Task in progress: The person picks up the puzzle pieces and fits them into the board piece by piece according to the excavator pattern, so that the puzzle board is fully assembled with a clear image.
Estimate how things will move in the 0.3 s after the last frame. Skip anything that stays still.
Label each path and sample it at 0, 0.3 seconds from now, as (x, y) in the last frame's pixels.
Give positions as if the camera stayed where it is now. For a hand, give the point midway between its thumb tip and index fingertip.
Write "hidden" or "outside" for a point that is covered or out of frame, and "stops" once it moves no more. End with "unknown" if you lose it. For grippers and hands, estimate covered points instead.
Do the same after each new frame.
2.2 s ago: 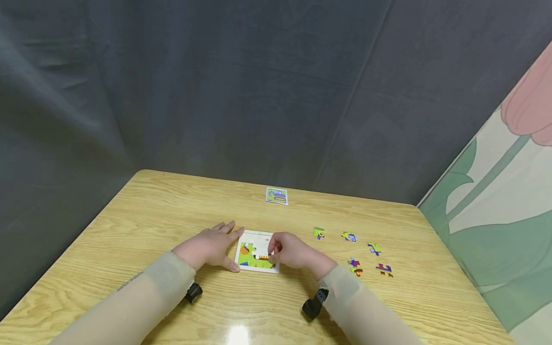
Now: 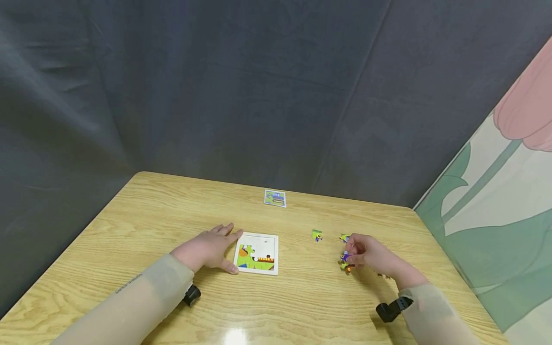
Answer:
purple, red and green puzzle piece: (346, 262) (321, 239)
right hand: (353, 256) (329, 234)

